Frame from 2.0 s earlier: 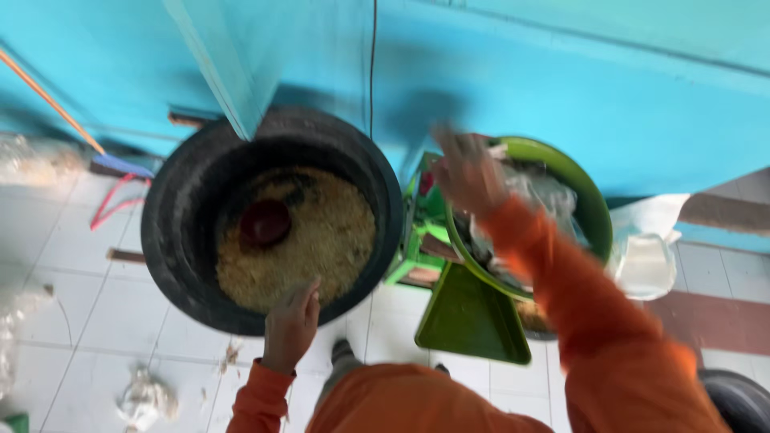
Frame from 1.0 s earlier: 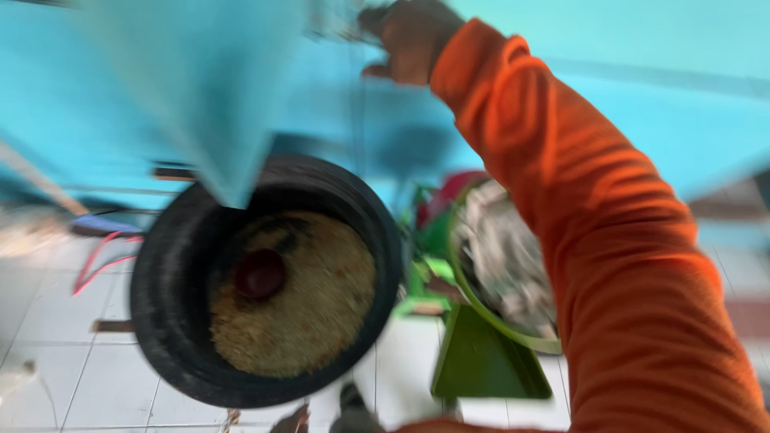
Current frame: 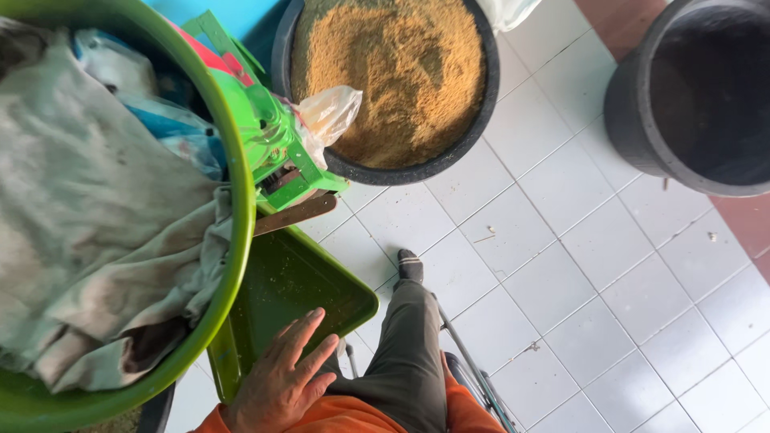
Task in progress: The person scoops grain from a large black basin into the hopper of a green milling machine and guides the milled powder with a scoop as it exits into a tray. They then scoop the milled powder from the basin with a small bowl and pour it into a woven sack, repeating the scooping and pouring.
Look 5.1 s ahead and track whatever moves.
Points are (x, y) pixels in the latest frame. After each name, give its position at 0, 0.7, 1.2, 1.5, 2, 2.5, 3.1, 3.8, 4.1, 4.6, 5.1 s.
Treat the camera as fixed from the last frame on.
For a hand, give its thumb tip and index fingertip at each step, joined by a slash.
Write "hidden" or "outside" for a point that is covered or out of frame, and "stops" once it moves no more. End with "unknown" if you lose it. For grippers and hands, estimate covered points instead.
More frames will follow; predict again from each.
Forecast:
small dark red bowl: (36, 343) (36, 343) (36, 343) (36, 343) (36, 343) (35, 313) (75, 257) (59, 267) (35, 263) (2, 285) (53, 283)
left hand: (332, 378)/(335, 336) (337, 353)/(340, 318) (346, 371)/(332, 328) (225, 395)/(195, 395) outside outside outside outside outside outside unknown
right hand: (404, 367)/(416, 344) (395, 278)/(407, 254) (365, 177)/(356, 121) (345, 207)/(345, 183) (7, 348)/(38, 303) (19, 288)/outside (81, 246)/(38, 256) outside outside/(10, 271) outside (14, 347)/(22, 331)

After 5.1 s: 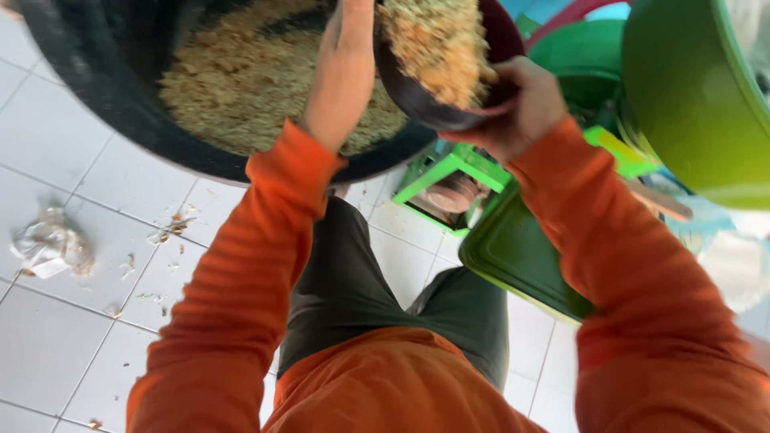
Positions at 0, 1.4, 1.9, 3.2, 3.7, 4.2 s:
small dark red bowl: (448, 58) (597, 210) (564, 187) (220, 17) stops
wooden spatula: (650, 196) hidden hidden hidden hidden (636, 228)
right hand: (495, 62)/(454, 54) (597, 278)/(699, 274) (598, 296)/(712, 276) unknown

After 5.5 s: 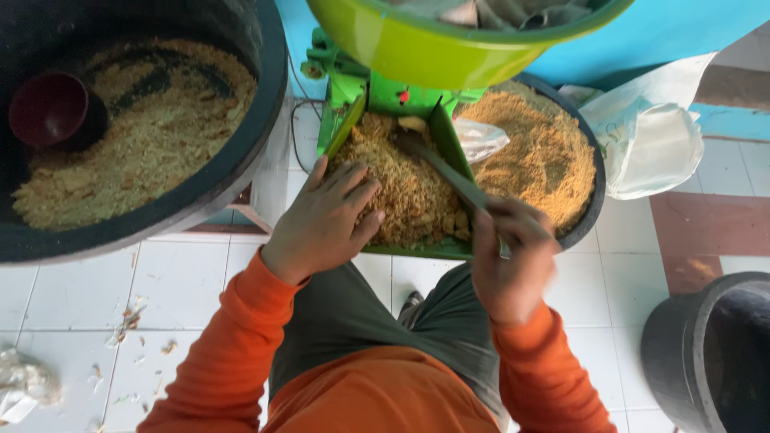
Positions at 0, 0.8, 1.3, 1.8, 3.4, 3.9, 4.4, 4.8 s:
wooden spatula: (450, 177) (448, 171) (445, 177) (449, 192) hidden (417, 164) (432, 189) (490, 215)
left hand: (378, 216)/(373, 182) (373, 215)/(369, 185) (368, 214)/(368, 195) (355, 208)/(354, 209) (397, 132)/(394, 125) (368, 174)/(355, 172) (358, 173)/(356, 167) (357, 189)/(355, 167)
right hand: (481, 218)/(508, 224) (455, 219)/(479, 217) (465, 230)/(482, 229) (470, 229)/(494, 236) unknown

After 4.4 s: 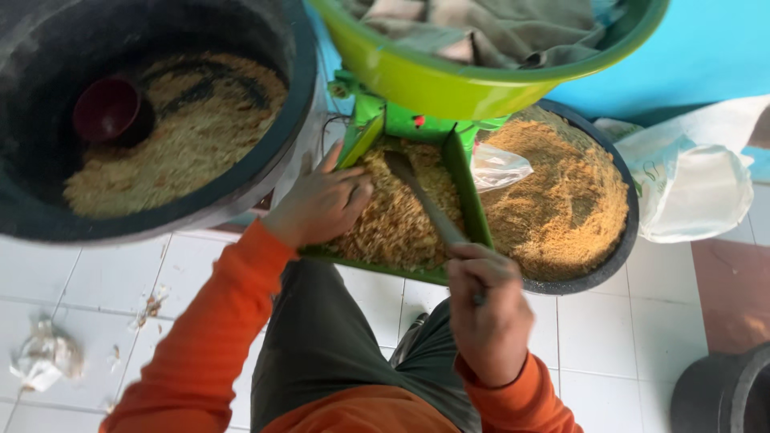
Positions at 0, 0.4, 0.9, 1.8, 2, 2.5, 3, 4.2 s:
wooden spatula: (436, 214) (487, 247) (445, 198) (403, 213) (410, 209) (492, 264) (449, 220) (440, 201)
left hand: (369, 191)/(369, 185) (366, 206)/(368, 184) (368, 203)/(371, 184) (370, 202)/(367, 194) (372, 204)/(370, 192) (374, 212)/(383, 196) (375, 211)/(380, 197) (373, 213)/(377, 200)
right hand: (449, 253)/(466, 254) (506, 292)/(539, 294) (457, 250)/(468, 244) (410, 252)/(425, 253) (408, 254)/(420, 255) (524, 299)/(551, 305) (472, 267)/(491, 278) (449, 241)/(461, 241)

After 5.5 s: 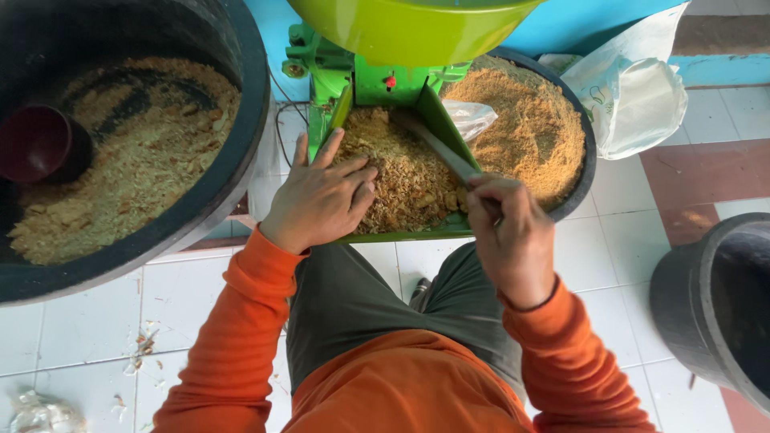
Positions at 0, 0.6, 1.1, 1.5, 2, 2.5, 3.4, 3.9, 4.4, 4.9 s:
wooden spatula: (450, 158) (447, 191) (402, 159) (444, 154) (429, 170) (453, 198) (452, 176) (426, 151) (476, 202) (407, 175)
left hand: (368, 188)/(369, 170) (364, 184)/(360, 171) (365, 181)/(363, 169) (365, 186)/(365, 172) (365, 186)/(362, 175) (358, 187)/(358, 178) (364, 187)/(364, 171) (364, 190)/(364, 177) (359, 188)/(359, 178) (357, 184)/(353, 179)
right hand: (471, 192)/(486, 187) (486, 223)/(509, 221) (409, 213)/(419, 207) (461, 197)/(471, 192) (443, 208)/(452, 203) (505, 240)/(529, 230) (469, 212)/(483, 205) (435, 192)/(441, 186) (522, 245)/(559, 239) (429, 223)/(444, 216)

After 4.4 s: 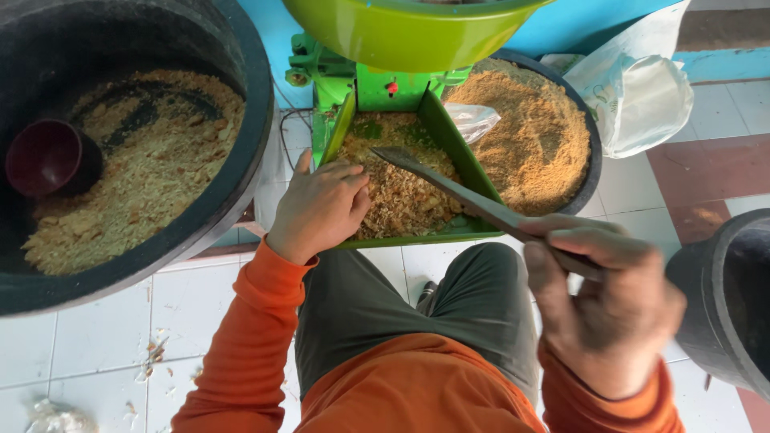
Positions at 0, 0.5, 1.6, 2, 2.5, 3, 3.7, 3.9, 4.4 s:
wooden spatula: (479, 204) (409, 179) (453, 163) (462, 167) (427, 180) (446, 159) (522, 184) (596, 184) (533, 171)
left hand: (363, 193)/(363, 183) (361, 189)/(357, 185) (379, 197)/(377, 178) (366, 189)/(364, 178) (362, 188)/(357, 188) (360, 190)/(363, 177) (374, 175)/(383, 155) (442, 161)/(455, 143) (498, 138)/(485, 140)
right hand: (525, 246)/(562, 240) (432, 226)/(448, 219) (478, 200)/(488, 194) (488, 201)/(505, 196) (440, 212)/(457, 207) (456, 206)/(468, 197) (592, 231)/(609, 233) (716, 247)/(711, 253) (582, 181)/(578, 188)

